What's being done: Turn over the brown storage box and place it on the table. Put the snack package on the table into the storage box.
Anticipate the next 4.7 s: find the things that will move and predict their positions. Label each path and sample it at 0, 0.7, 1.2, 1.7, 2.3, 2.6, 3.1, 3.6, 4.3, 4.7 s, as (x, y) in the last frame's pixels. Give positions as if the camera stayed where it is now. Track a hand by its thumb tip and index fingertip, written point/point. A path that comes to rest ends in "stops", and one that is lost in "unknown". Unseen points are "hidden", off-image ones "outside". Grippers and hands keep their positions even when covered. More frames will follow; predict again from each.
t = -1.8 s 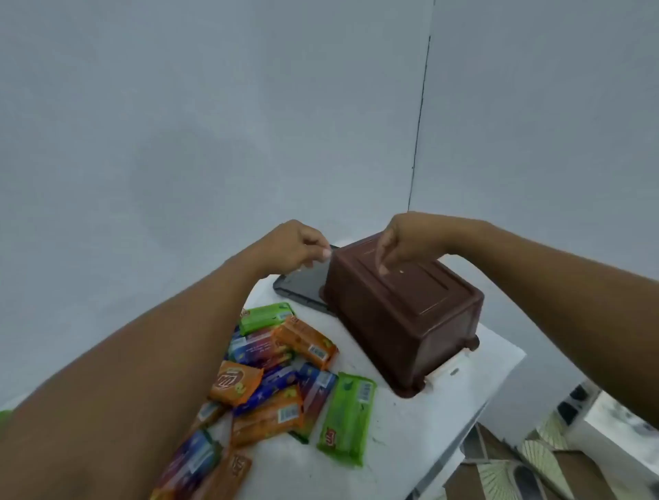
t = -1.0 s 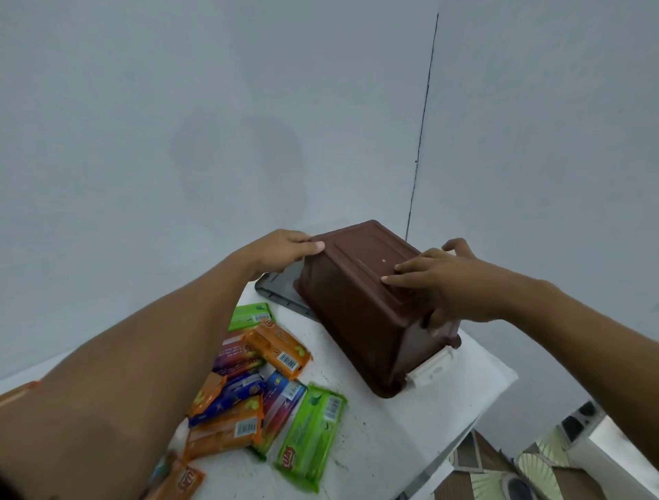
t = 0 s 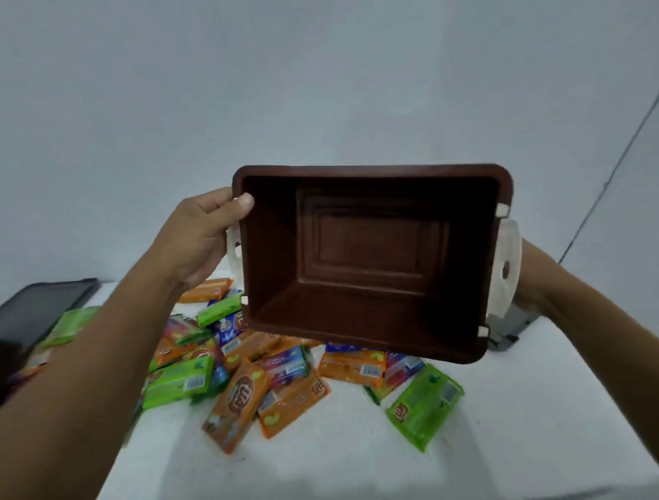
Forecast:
brown storage box: (371, 260) outside (248, 471) (254, 428) (260, 435) stops
orange snack package: (237, 404) hidden hidden hidden hidden hidden hidden (243, 326) (215, 346) (218, 410)
orange snack package: (250, 345) (250, 345) (250, 345) (250, 345) (250, 345) (250, 345) (302, 313) (303, 308) (251, 354) (256, 408)
left hand: (251, 204)/(263, 199) (125, 380)/(145, 391) (125, 383)/(142, 371) (137, 354)/(159, 347) (153, 329)/(151, 340) (221, 313)/(220, 312) (248, 341)/(224, 339) (259, 324)/(255, 296) (224, 361)/(247, 319) (219, 439)/(249, 387)
right hand: (466, 263)/(476, 282) (378, 410)/(364, 435) (370, 392)/(359, 417) (363, 363)/(358, 387) (361, 329)/(362, 336) (331, 311)/(333, 310) (308, 327)/(327, 308) (319, 294)/(332, 304) (301, 338)/(296, 327) (288, 397)/(293, 391)

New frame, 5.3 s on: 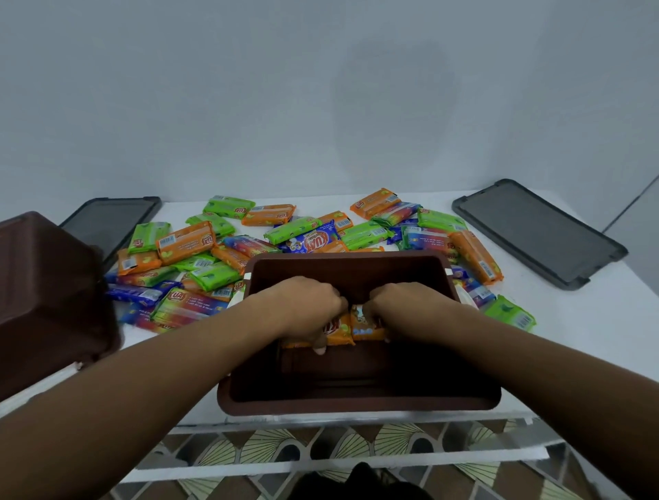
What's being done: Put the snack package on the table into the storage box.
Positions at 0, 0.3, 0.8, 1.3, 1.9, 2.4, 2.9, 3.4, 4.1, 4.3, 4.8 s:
orange snack package: (317, 331) (322, 330) (318, 325) (329, 324) stops
rainbow snack package: (425, 239) (425, 239) (425, 239) (425, 239) (425, 239) (425, 239) (430, 250) (431, 217) (342, 258) (321, 294) (314, 365)
orange snack package: (475, 256) (475, 256) (475, 256) (475, 256) (475, 256) (475, 256) (526, 245) (544, 208) (466, 243) (434, 290) (397, 372)
left hand: (322, 351)/(338, 309) (326, 344)/(346, 305) (333, 341)/(321, 311) (342, 291)/(335, 288) (433, 212)/(437, 213) (441, 232)/(443, 232) (435, 251)/(438, 228) (440, 201)/(438, 207) (350, 243)/(358, 246) (326, 282)/(336, 283) (318, 354)/(321, 353)
right hand: (386, 331)/(367, 316) (385, 329)/(367, 303) (383, 324)/(369, 307) (372, 286)/(363, 279) (502, 207)/(497, 208) (480, 251)/(486, 251) (471, 261)/(479, 251) (504, 207)/(492, 211) (440, 234)/(429, 232) (412, 273)/(405, 264) (386, 353)/(376, 346)

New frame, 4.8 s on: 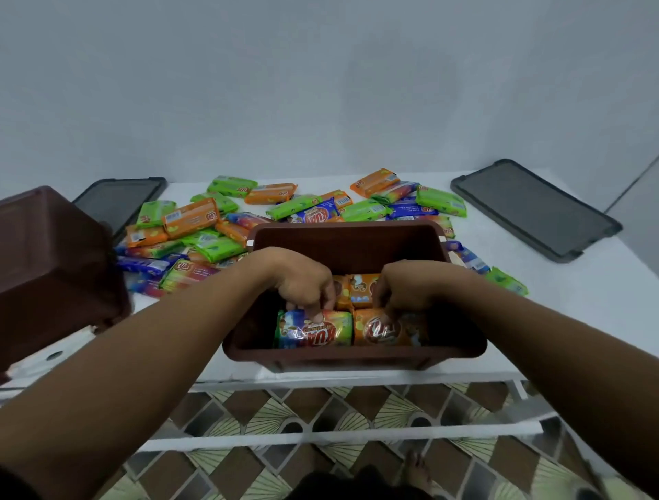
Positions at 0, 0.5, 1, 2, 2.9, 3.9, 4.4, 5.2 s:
rainbow snack package: (395, 192) (395, 192) (395, 192) hidden (406, 186) (382, 159) (345, 199) (315, 281)
green snack package: (441, 201) (441, 201) (441, 201) hidden (436, 203) (436, 173) (421, 201) (387, 281)
left hand: (317, 317)/(320, 317) (320, 326)/(321, 320) (323, 327)/(323, 322) (399, 197)/(395, 191) (406, 183)/(401, 179) (373, 148)/(380, 156) (338, 183)/(334, 191) (308, 268)/(316, 270)
right hand: (382, 316)/(373, 311) (378, 328)/(374, 322) (376, 329)/(371, 325) (409, 187)/(404, 185) (443, 194)/(436, 185) (444, 155)/(436, 163) (427, 188)/(418, 184) (382, 266)/(375, 262)

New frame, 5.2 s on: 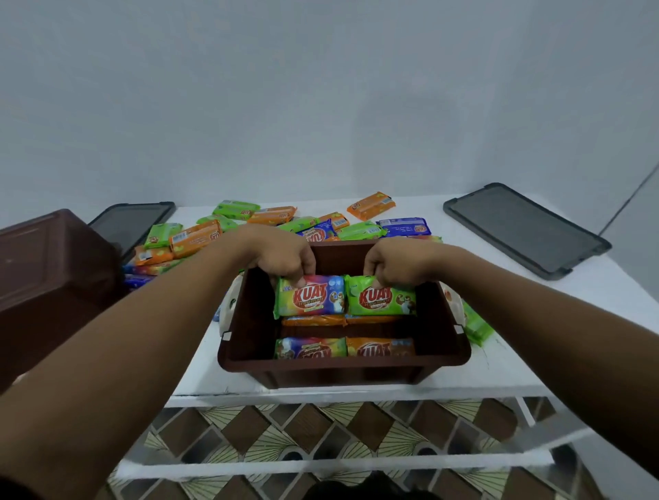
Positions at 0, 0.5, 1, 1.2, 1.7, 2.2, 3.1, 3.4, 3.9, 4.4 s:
rainbow snack package: (310, 296) (313, 306) (316, 308) (319, 304) stops
green snack package: (380, 297) (376, 306) (367, 305) (367, 302) (373, 300) stops
orange snack package: (371, 205) (371, 205) (371, 205) (371, 205) (371, 205) (371, 205) (369, 210) (368, 212) (354, 186) (324, 198)
blue snack package: (404, 227) (404, 227) (404, 227) (404, 227) (404, 227) (404, 227) (405, 226) (407, 225) (412, 189) (406, 177)
left hand: (303, 283)/(311, 285) (309, 293)/(307, 289) (306, 324)/(326, 296) (306, 317)/(312, 303) (342, 228)/(348, 224) (380, 166)/(378, 166) (379, 208)/(375, 202) (376, 214)/(370, 202) (360, 168)/(362, 174) (343, 172)/(341, 186)
right hand: (374, 281)/(367, 278) (369, 287)/(360, 287) (375, 324)/(379, 307) (371, 320)/(374, 299) (371, 223)/(370, 222) (408, 171)/(408, 172) (408, 230)/(393, 214) (409, 230)/(399, 217) (410, 190)/(396, 188) (403, 158)/(380, 184)

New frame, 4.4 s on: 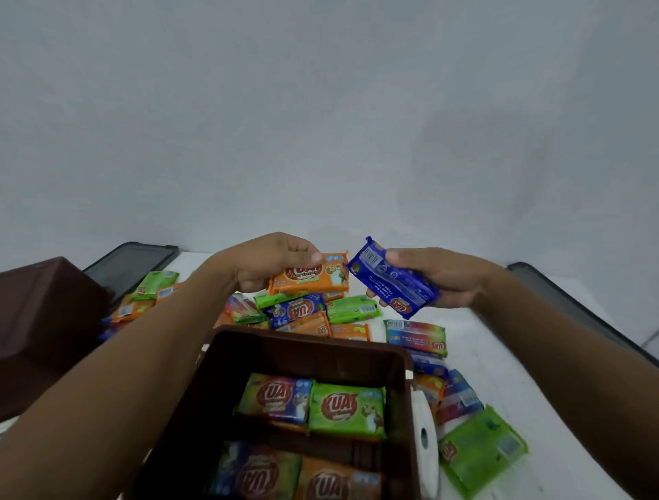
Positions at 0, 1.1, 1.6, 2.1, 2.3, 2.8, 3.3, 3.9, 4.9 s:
orange snack package: (310, 275) (262, 453) (263, 464) stops
blue snack package: (391, 277) (337, 469) (336, 477) (340, 488) stops
green snack package: (352, 308) (352, 308) (352, 308) (352, 308) (352, 308) (352, 308) (354, 308) (351, 309) (308, 296)
rainbow snack package: (416, 336) (416, 336) (416, 336) (416, 336) (416, 336) (416, 336) (420, 338) (418, 337) (399, 294)
left hand: (322, 260)/(322, 272) (280, 441)/(279, 437) (266, 445)/(290, 452) (284, 427)/(299, 425) (313, 352)/(319, 359) (374, 289)/(371, 290) (364, 306)/(361, 300) (364, 323)/(361, 289) (315, 303)/(331, 306)
right hand: (385, 259)/(364, 276) (331, 498)/(327, 453) (317, 492)/(318, 456) (309, 468)/(312, 442) (328, 374)/(325, 365) (395, 302)/(393, 296) (413, 341)/(409, 332) (411, 348)/(407, 319) (375, 277)/(364, 292)

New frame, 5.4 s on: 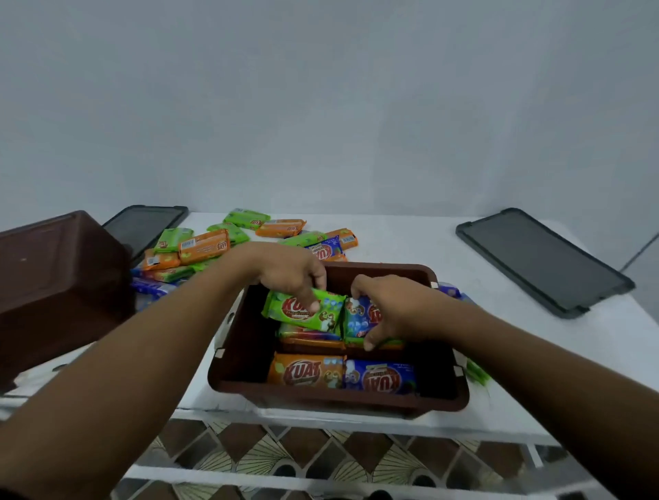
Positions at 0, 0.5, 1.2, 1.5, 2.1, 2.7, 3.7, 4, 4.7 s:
green snack package: (304, 308) (314, 321) (323, 318) (323, 317) (313, 321) stops
blue snack package: (448, 291) (448, 291) (448, 291) (448, 291) (448, 291) (448, 291) (422, 252) (414, 229) (326, 264)
orange snack package: (447, 303) (447, 303) (447, 303) (447, 303) (447, 303) (447, 303) (423, 279) (433, 264) (405, 269)
left hand: (320, 310)/(319, 298) (324, 311)/(320, 302) (304, 330)/(306, 321) (311, 323)/(312, 325) (396, 243)/(398, 249) (431, 263)/(433, 258) (408, 256)/(401, 251) (396, 229)/(395, 226) (317, 260)/(325, 255)
right hand: (365, 349)/(352, 300) (365, 339)/(353, 296) (363, 330)/(348, 306) (354, 329)/(348, 303) (426, 240)/(426, 239) (466, 292)/(461, 290) (433, 284)/(426, 270) (432, 265)/(430, 260) (400, 266)/(391, 254)

